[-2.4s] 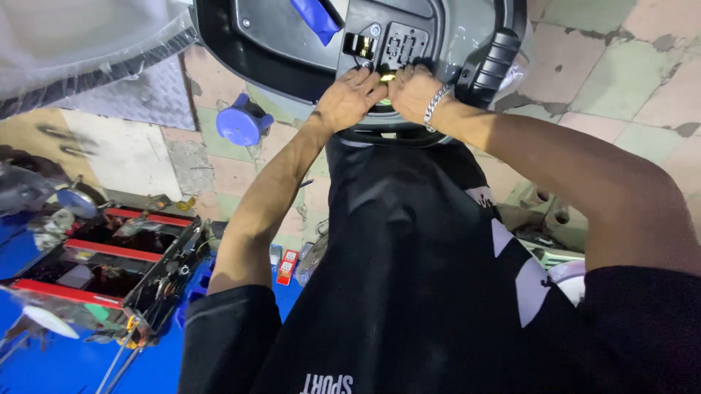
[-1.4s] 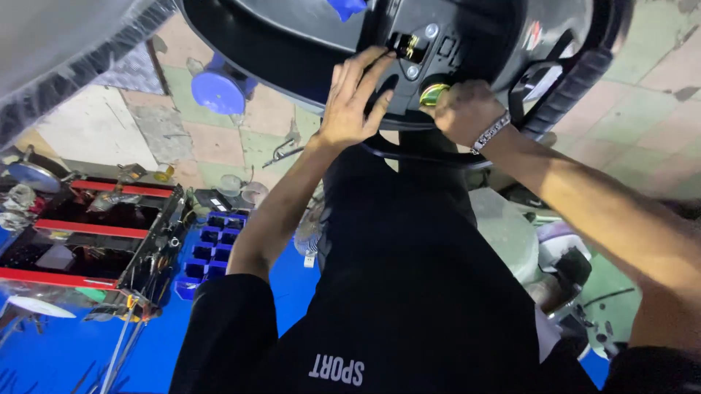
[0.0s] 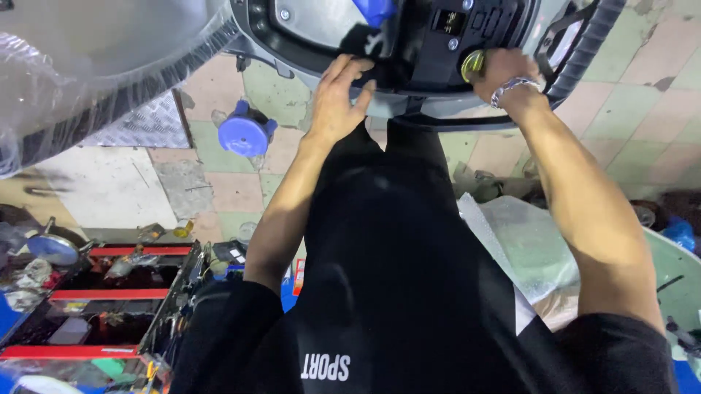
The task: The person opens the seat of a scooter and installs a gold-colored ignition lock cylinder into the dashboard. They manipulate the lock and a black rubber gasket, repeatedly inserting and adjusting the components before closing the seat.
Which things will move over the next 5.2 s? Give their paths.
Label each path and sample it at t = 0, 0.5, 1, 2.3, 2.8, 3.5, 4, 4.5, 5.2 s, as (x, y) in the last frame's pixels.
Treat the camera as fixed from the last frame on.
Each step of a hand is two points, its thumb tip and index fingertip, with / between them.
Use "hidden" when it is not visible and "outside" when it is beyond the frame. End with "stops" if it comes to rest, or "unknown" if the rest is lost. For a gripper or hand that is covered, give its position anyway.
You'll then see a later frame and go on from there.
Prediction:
left hand: (373, 84)/(373, 67) (354, 93)/(354, 78) (337, 98)/(335, 85) (472, 76)/(459, 78) (470, 74)/(474, 50) (484, 57)/(482, 49) (489, 67)/(463, 85) (473, 82)/(465, 87) (460, 72)/(438, 74)
right hand: (465, 74)/(494, 73) (483, 75)/(492, 76) (478, 71)/(485, 58) (479, 76)/(506, 54) (483, 77)/(496, 53) (473, 90)/(481, 49) (501, 76)/(522, 48) (485, 101)/(498, 54) (481, 67)/(490, 59)

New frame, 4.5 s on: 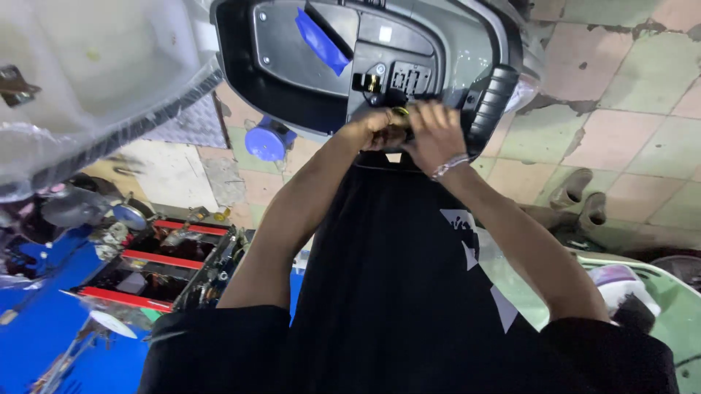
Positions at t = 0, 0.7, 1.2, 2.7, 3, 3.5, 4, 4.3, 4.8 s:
gold metal cylindrical cap: (400, 114) (400, 113) (400, 113) (400, 122) (402, 115) (403, 116) (421, 156) (426, 175) (429, 183)
left hand: (409, 123)/(404, 127) (390, 115)/(380, 113) (404, 115)/(392, 116) (398, 127)/(392, 112) (399, 126)/(385, 115) (395, 133)/(406, 109) (420, 186)/(411, 129) (422, 204)/(410, 138) (429, 211)/(412, 149)
right hand: (405, 144)/(410, 106) (396, 115)/(404, 109) (425, 139)/(441, 126) (439, 152)/(437, 144) (440, 152)/(437, 144) (441, 152)/(437, 147) (437, 151)/(439, 147) (435, 154)/(442, 147) (431, 164)/(442, 142)

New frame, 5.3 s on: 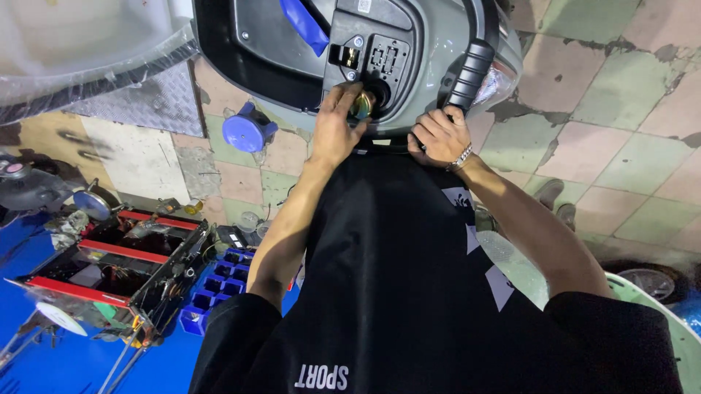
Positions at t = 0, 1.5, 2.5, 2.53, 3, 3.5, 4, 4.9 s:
gold metal cylindrical cap: (364, 105) (377, 101) (377, 100) (376, 100) (373, 102) (373, 137) (381, 148) (379, 156)
left hand: (367, 122)/(361, 86) (370, 118)/(375, 82) (376, 112)/(374, 82) (373, 110)/(375, 82) (375, 117)/(369, 83) (378, 159)/(364, 113) (380, 179)/(368, 118) (384, 188)/(359, 130)
right hand: (406, 134)/(418, 134) (408, 134)/(419, 135) (407, 134)/(418, 136) (407, 134)/(418, 136) (407, 127)/(411, 128) (401, 160)/(393, 146) (389, 191)/(385, 172) (383, 208)/(381, 177)

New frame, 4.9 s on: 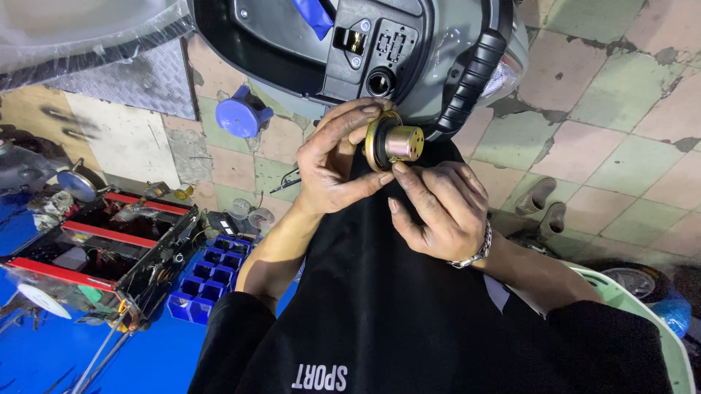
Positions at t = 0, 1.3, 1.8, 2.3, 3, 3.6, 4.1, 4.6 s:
gold metal cylindrical cap: (394, 142) (390, 137) (393, 139) (373, 93) (382, 91) (374, 83) (377, 85) hidden
left hand: (397, 177)/(374, 113) (397, 158)/(369, 119) (397, 162)/(371, 121) (372, 110)/(373, 75) (375, 99)/(389, 76) (369, 92)/(364, 79) (363, 84)/(372, 67) (325, 79)/(319, 44)
right hand: (396, 198)/(396, 165) (391, 199)/(394, 161) (392, 202)/(396, 161) (433, 154)/(455, 110) (432, 118)/(445, 88) (378, 88)/(383, 86) (388, 104)/(392, 100) (376, 86)/(387, 87)

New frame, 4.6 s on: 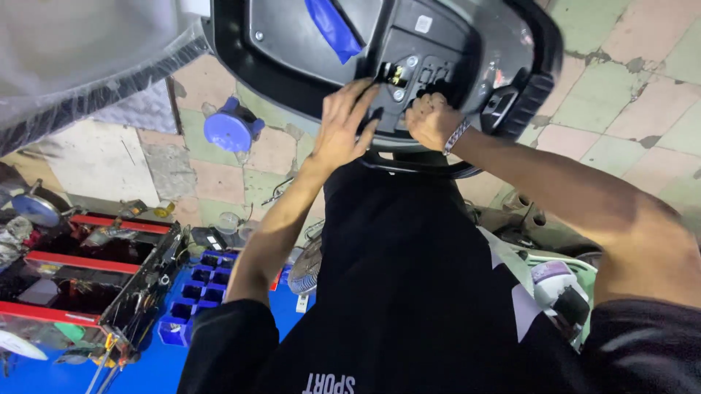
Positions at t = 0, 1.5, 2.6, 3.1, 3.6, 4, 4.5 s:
left hand: (379, 121)/(379, 90) (400, 129)/(396, 129) (387, 130)/(388, 126) (382, 130)/(383, 126) (409, 127)/(414, 103) (411, 124)/(421, 101) (431, 119)/(415, 134)
right hand: (411, 118)/(422, 118) (421, 127)/(419, 106) (410, 123)/(425, 106) (409, 122)/(416, 106) (418, 125)/(434, 121) (429, 125)/(429, 127) (435, 134)/(451, 115)

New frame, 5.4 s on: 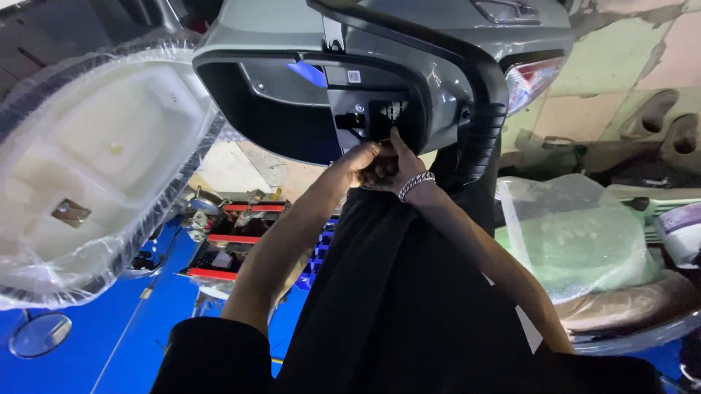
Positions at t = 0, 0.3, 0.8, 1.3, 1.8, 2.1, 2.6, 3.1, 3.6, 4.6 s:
gold metal cylindrical cap: hidden hidden (383, 147) (398, 147) (390, 145) (390, 145) (390, 145) (390, 145) (390, 145) hidden
plastic-wrapped scooter seat: (101, 170) (101, 170) (101, 170) (101, 170) (101, 170) (101, 170) (101, 170) (101, 170) (82, 172) (224, 277)
left hand: (390, 156)/(388, 161) (389, 159)/(386, 166) (385, 152)/(380, 160) (396, 150)/(387, 150) (373, 179)/(370, 173) (352, 188)/(348, 179) (377, 209)/(375, 203) (336, 211)/(338, 203) (215, 183)/(195, 185) (277, 253)/(257, 253)
right hand: (384, 132)/(383, 154) (382, 124)/(389, 154) (402, 126)/(382, 131) (415, 146)/(383, 153) (401, 160)/(389, 144) (359, 188)/(362, 178) (377, 203)/(373, 197) (338, 197)/(342, 184) (283, 208)/(285, 195) (307, 217)/(305, 208)

